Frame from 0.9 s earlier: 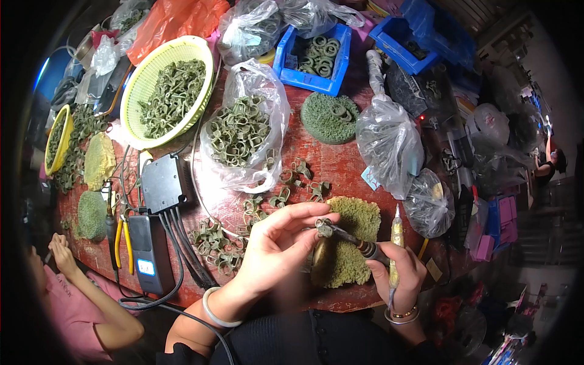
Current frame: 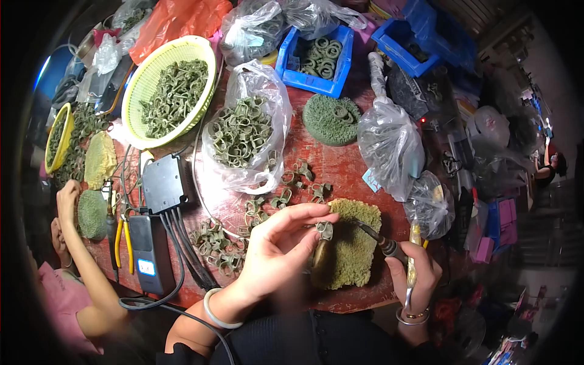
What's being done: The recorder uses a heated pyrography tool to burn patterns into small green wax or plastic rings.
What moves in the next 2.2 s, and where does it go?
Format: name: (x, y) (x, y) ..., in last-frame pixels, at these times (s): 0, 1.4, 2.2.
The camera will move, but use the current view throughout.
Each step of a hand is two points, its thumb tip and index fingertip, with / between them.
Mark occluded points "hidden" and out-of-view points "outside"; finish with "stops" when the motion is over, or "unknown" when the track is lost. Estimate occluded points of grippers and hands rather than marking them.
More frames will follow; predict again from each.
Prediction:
small green wax ring: (325, 230) (325, 222) (334, 241)
dark-handled heated pyrography tool: (389, 246) (383, 240) (422, 267)
slim yellow-handled carving tool: (413, 253) (406, 248) (401, 247)
left hand: (314, 236)/(324, 207) (316, 232)/(315, 222) (325, 243)/(332, 224)
right hand: (382, 259)/(399, 245) (380, 251)/(396, 240) (378, 251)/(383, 234)

